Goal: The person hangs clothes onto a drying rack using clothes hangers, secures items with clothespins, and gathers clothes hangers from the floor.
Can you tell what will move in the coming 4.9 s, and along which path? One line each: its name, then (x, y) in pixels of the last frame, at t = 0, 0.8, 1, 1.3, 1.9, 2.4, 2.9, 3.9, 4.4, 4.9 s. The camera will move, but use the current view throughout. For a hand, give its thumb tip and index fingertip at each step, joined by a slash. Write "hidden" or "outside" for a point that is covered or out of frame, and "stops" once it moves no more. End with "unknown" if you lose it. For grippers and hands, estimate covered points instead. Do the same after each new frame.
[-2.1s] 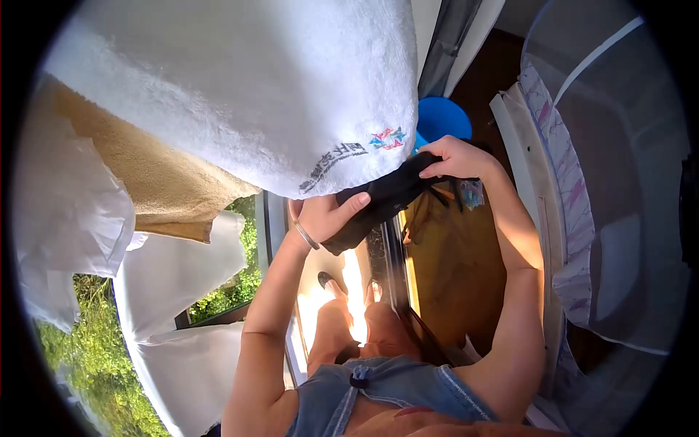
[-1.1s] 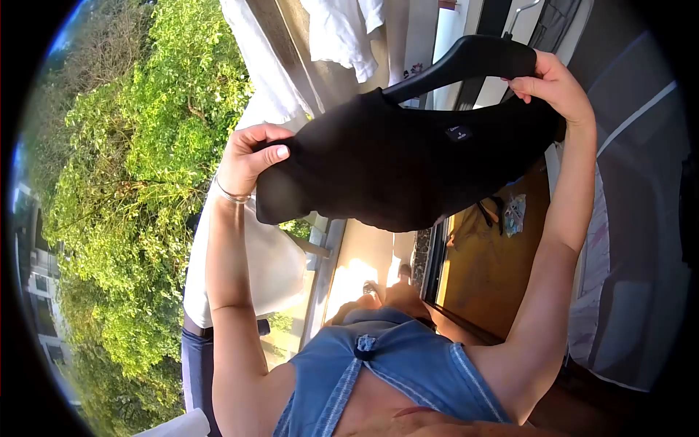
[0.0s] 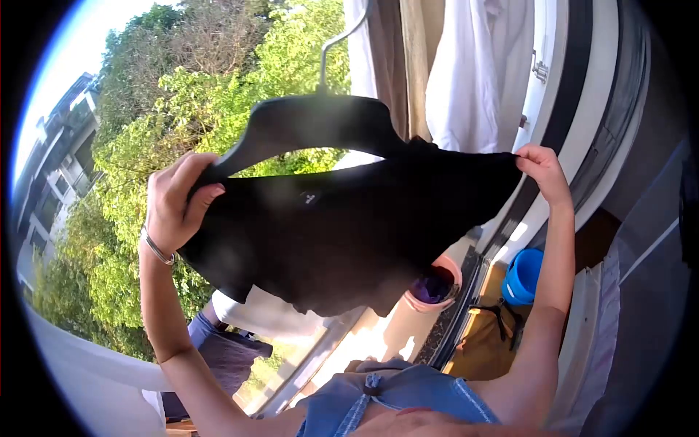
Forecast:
black T-shirt: (344, 229) (151, 133) (93, 132) (49, 142) (100, 247) (245, 222) (139, 338) hidden hidden hidden
olive green shirt: hidden hidden hidden hidden hidden hidden (452, 293) (452, 293) (453, 289) (448, 271)

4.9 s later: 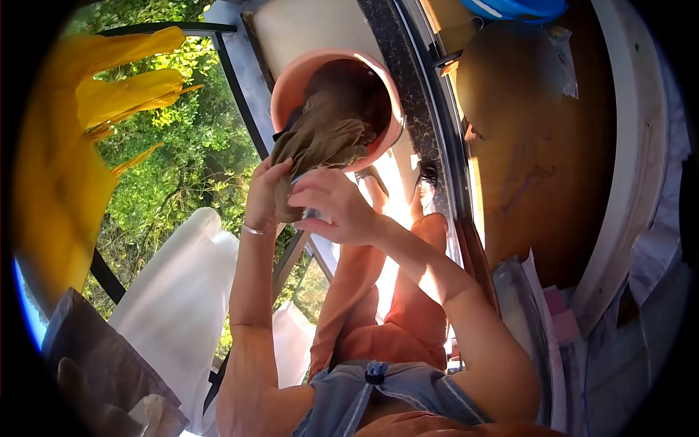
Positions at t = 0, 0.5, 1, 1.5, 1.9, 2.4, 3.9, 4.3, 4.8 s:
olive green shirt: (320, 147) (296, 147) (360, 103) (369, 96) (323, 113) (326, 126) (331, 120) (331, 147) (343, 162)
wide black hanger: (482, 48) (482, 48) (482, 48) (482, 48) (482, 48) (482, 48) (506, 60) (432, 77) (395, 85)
left hand: (287, 154)/(299, 149) (216, 168)/(236, 158) (309, 108)/(298, 109) (340, 99)/(335, 96) (212, 127)/(215, 111) (239, 151)/(244, 136) (281, 164)/(264, 138) (303, 161)/(289, 124) (347, 147)/(340, 116)
right hand: (309, 209)/(303, 191) (371, 131)/(375, 114) (421, 88)/(428, 82) (414, 89)/(416, 77) (373, 79)/(363, 66) (358, 118)/(361, 111) (509, 90)/(510, 87) (465, 121)/(462, 108) (386, 123)/(385, 113)

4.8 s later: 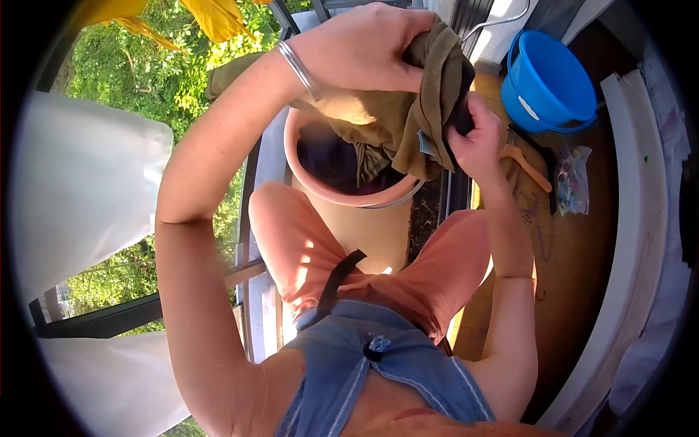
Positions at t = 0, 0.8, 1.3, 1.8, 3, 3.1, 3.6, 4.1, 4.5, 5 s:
olive green shirt: (393, 115) (343, 119) (362, 143) (333, 116) hidden hidden hidden hidden hidden hidden
wide black hanger: (463, 93) (299, 66) (288, 112) (330, 72) hidden hidden hidden hidden hidden hidden
left hand: (421, 77)/(429, 43) (289, 72)/(287, 52) (275, 113)/(265, 93) (303, 73)/(297, 56) unknown
right hand: (445, 120)/(453, 101) (412, 163)/(407, 154) (450, 145)/(453, 136) (418, 103)/(408, 77) unknown

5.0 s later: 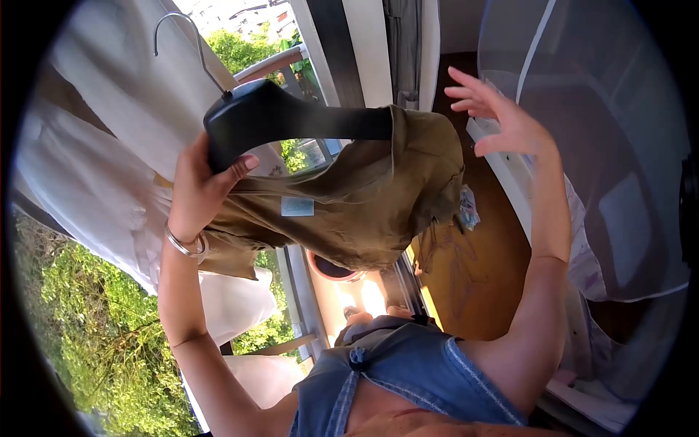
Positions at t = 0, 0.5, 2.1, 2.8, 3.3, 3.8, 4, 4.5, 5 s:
olive green shirt: (344, 208) (284, 272) hidden (155, 218) (106, 265) (143, 242) (146, 263) (153, 336) (137, 329)
wide black hanger: (257, 115) (229, 141) hidden hidden hidden hidden hidden hidden hidden
left hand: (255, 157)/(239, 138) (229, 197)/(212, 164) (104, 318)/(98, 324) (130, 305)/(124, 314) (145, 310)/(160, 288) (161, 339)/(160, 329) (162, 343)/(157, 332) (175, 387)/(169, 381) (180, 417)/(177, 411)
right hand: (476, 155)/(455, 79) (467, 171)/(431, 91) unknown

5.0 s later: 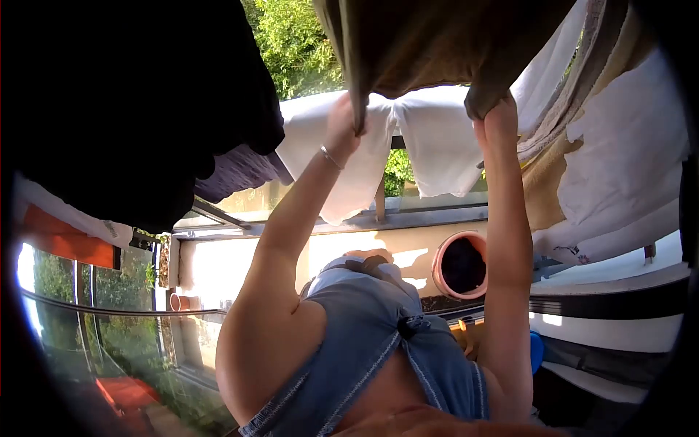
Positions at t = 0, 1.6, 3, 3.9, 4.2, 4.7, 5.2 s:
olive green shirt: (437, 44) (382, 66) hidden hidden hidden hidden hidden
clear plastic bag of clothespins: hidden (471, 388) (471, 388) (473, 382) (468, 381) (468, 331) (476, 300)
left hand: (315, 73)/(321, 70) (422, 169)/(422, 176) (451, 258)/(448, 259) (484, 258)/(482, 263) (476, 258)/(475, 262) (470, 256)/(467, 258) (475, 293)/(474, 285)
right hand: (508, 74)/(497, 65) (443, 270)/(441, 270) (414, 348)/(411, 349) (455, 396)/(455, 396) (465, 397)/(465, 398) (474, 347)/(474, 345) (465, 288)/(466, 287)

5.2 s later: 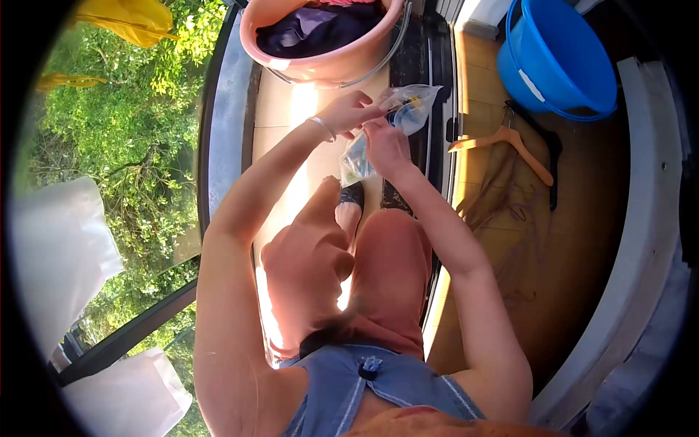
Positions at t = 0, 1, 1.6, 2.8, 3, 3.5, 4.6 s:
clear plastic bag of clothespins: (395, 122) (373, 124) (373, 123) (377, 114) (381, 125) (383, 125) hidden
handful of blue and green clothespins: hidden hidden (379, 129) (398, 127) (411, 134) (432, 137) hidden
left hand: (385, 111)/(367, 107) (341, 138)/(341, 119) (339, 139)/(338, 122) (360, 148)/(360, 146) (368, 152)/(360, 146) (370, 157)/(369, 151) unknown
right hand: (369, 136)/(366, 132) (377, 142)/(373, 143) (377, 140)/(381, 139) (391, 126)/(385, 121) (406, 133)/(397, 127) (421, 141)/(423, 139) unknown

